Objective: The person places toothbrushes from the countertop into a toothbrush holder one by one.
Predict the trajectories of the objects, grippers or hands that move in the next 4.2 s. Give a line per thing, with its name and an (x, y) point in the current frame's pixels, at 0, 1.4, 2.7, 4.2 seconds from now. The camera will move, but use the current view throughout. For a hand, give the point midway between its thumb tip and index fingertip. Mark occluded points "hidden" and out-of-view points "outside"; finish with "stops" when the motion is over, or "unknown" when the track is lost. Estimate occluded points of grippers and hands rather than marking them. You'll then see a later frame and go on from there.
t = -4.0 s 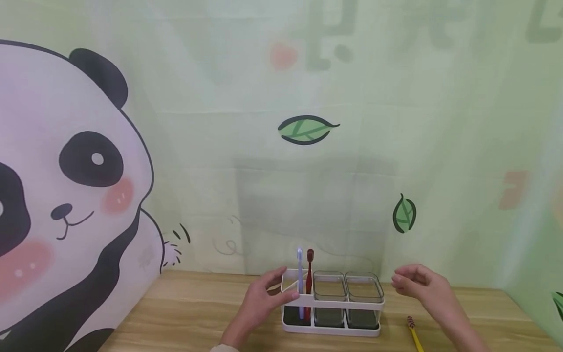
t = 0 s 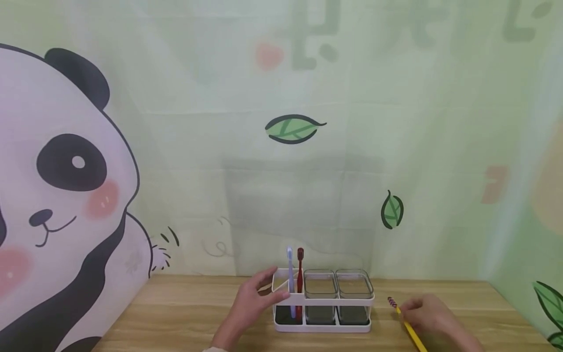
yellow toothbrush: (411, 331) (408, 304) (384, 280) (324, 256)
right hand: (389, 303) (389, 267) (378, 247) (327, 231)

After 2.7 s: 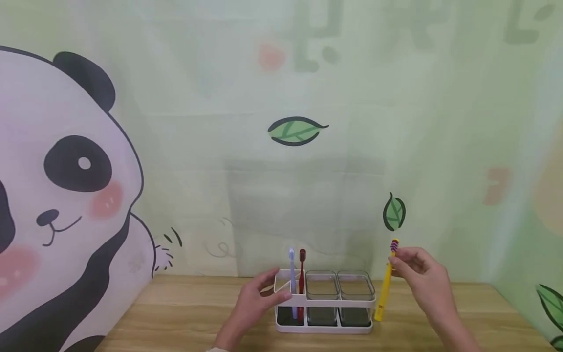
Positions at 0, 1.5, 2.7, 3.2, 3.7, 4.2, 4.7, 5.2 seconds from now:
yellow toothbrush: (386, 282) (326, 258) (307, 274) (304, 282) (303, 286) (302, 288) (302, 287) hidden
right hand: (380, 248) (329, 232) (309, 245) (304, 254) (301, 260) stops

